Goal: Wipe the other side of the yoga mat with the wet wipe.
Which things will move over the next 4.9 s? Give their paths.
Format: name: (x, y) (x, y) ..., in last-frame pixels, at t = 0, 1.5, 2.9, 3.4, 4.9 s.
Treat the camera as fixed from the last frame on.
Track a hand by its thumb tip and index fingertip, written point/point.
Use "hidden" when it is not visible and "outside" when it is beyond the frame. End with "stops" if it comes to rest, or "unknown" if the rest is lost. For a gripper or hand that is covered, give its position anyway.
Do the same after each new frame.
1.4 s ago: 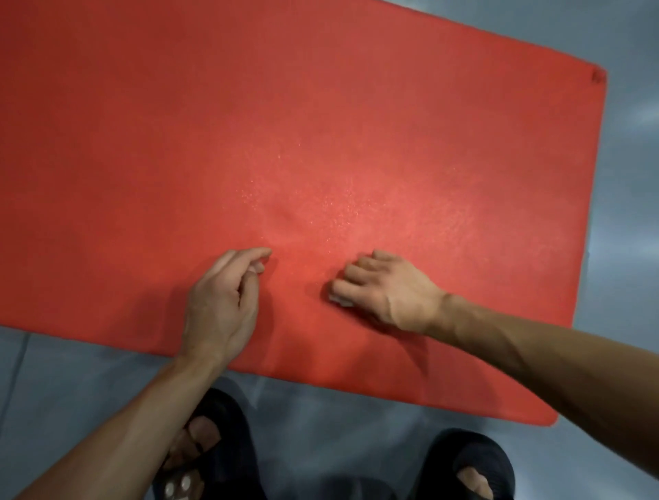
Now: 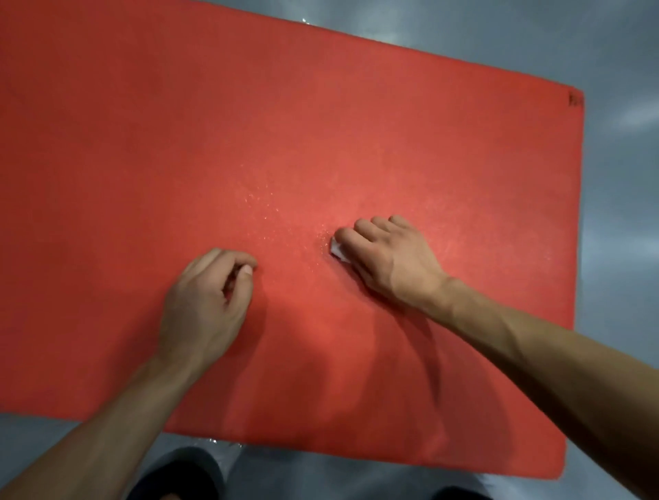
white wet wipe: (339, 250) (378, 121) (360, 52) (374, 41) (372, 90)
left hand: (243, 269)/(254, 267) (226, 175)/(219, 135) (224, 176)/(219, 136) (223, 176)/(220, 137) (224, 175)/(218, 132)
right hand: (341, 247)/(349, 244) (383, 108)/(391, 118) (363, 35)/(376, 42) (379, 23)/(395, 31) (372, 71)/(378, 71)

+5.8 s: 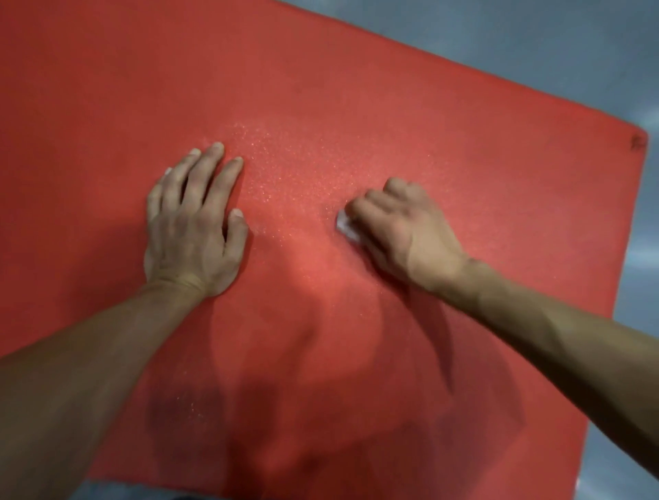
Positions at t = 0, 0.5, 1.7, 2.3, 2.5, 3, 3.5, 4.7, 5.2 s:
white wet wipe: (348, 226) (364, 311) (389, 151) (377, 117) (370, 111) (359, 119) (349, 184) (286, 401) (271, 428)
left hand: (234, 209)/(228, 157) (234, 209)/(229, 156) (235, 209)/(229, 156) (235, 209)/(229, 156) (236, 210)/(231, 155) (236, 209)/(230, 154) (234, 208)/(229, 154) (123, 374)/(114, 321) (116, 380)/(115, 309)
right hand: (345, 213)/(351, 219) (363, 306)/(368, 305) (397, 153)/(385, 148) (374, 155)/(350, 121) (382, 140)/(354, 113) (379, 150)/(346, 117) (356, 228)/(322, 196) (300, 453)/(273, 405) (268, 439)/(268, 368)

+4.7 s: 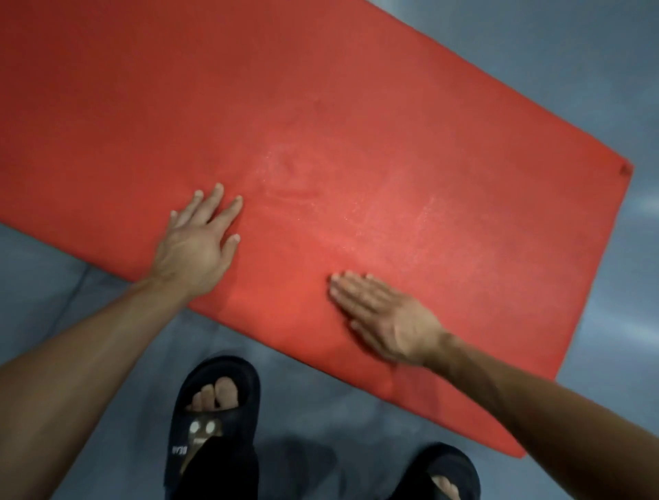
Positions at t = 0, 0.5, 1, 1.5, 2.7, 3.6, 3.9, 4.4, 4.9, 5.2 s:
white wet wipe: (346, 283) (334, 296) (321, 311) (330, 346) (247, 332) (259, 347) (125, 280) (294, 285) (332, 247) (313, 266)
left hand: (233, 239)/(236, 200) (226, 243)/(238, 192) (223, 243)/(238, 194) (180, 233)/(194, 196) (167, 247)/(178, 216) (135, 230)/(153, 209) (94, 228)/(107, 199) (161, 259)/(181, 236) (195, 271)/(222, 255) (205, 242)/(225, 227)
right hand: (350, 321)/(335, 286) (334, 299)/(338, 257) (307, 356)/(304, 308) (337, 392)/(317, 350) (248, 344)/(251, 328) (261, 351)/(248, 347) (117, 270)/(128, 271) (299, 286)/(294, 270) (331, 248)/(336, 241) (317, 265)/(319, 259)

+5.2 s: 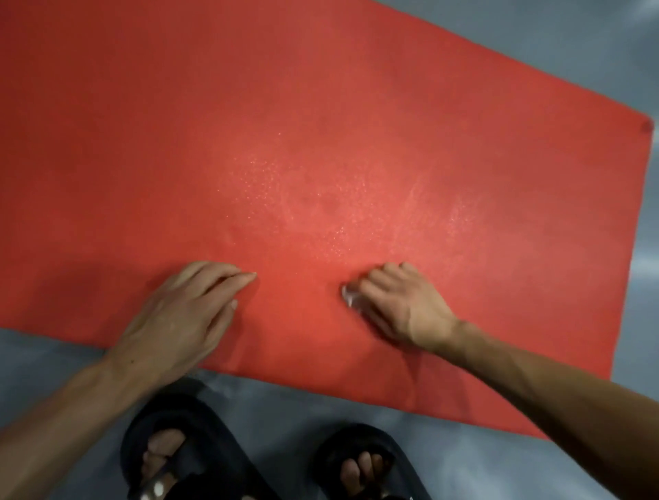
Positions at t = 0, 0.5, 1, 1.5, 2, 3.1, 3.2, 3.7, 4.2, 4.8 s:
white wet wipe: (351, 297) (357, 267) (344, 304) (416, 247) (451, 194) (393, 140) (343, 163) (407, 118) (420, 100) (453, 77)
left hand: (234, 301)/(249, 276) (281, 255)/(234, 269) (310, 237)/(269, 254) (310, 237)/(278, 255) (306, 237)/(275, 251) (305, 238)/(269, 245) (306, 238)/(268, 247) (309, 236)/(274, 249) (310, 236)/(270, 245) (309, 234)/(269, 245)
right hand: (356, 296)/(355, 287) (363, 272)/(360, 262) (352, 304)/(344, 299) (425, 252)/(420, 246) (450, 196)/(447, 189) (392, 143)/(399, 147) (347, 168)/(356, 169) (409, 117)/(415, 119) (423, 95)/(431, 101) (460, 69)/(468, 82)

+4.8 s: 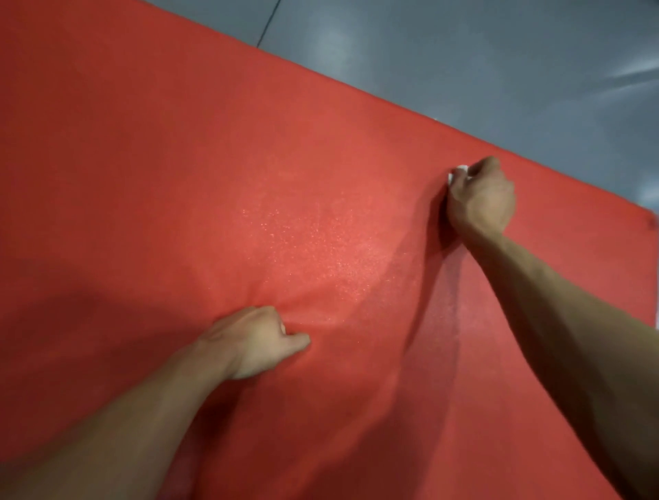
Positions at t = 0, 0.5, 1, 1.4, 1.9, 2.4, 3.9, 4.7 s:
white wet wipe: (457, 173) (390, 131) (339, 93) (298, 62) (330, 97) (363, 135) (386, 184) (393, 227)
right hand: (465, 168)/(473, 177) (391, 128)/(402, 133) (459, 128)/(466, 135) (299, 60)/(313, 69) (289, 62)/(300, 58) (367, 145)/(365, 140) (380, 227)/(385, 182) (393, 269)/(393, 225)

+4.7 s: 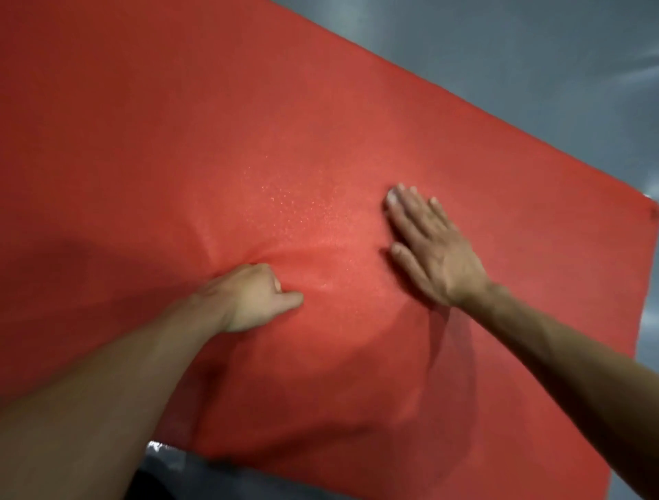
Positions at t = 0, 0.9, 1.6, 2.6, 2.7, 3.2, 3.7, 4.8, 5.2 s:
white wet wipe: (394, 198) (327, 241) (308, 401) (229, 437) (200, 431) (110, 416) (208, 394) (230, 366) (149, 333)
left hand: (298, 292)/(256, 310) (156, 361)/(97, 367) outside outside outside outside outside (245, 445)/(252, 372) (223, 380)/(190, 322)
right hand: (392, 240)/(395, 196) (324, 291)/(328, 239) (304, 473)/(305, 395) (279, 455)/(211, 461) (249, 440)/(182, 452) (140, 458)/(93, 429) (219, 452)/(199, 396) (393, 335)/(425, 295) (394, 334)/(427, 294)

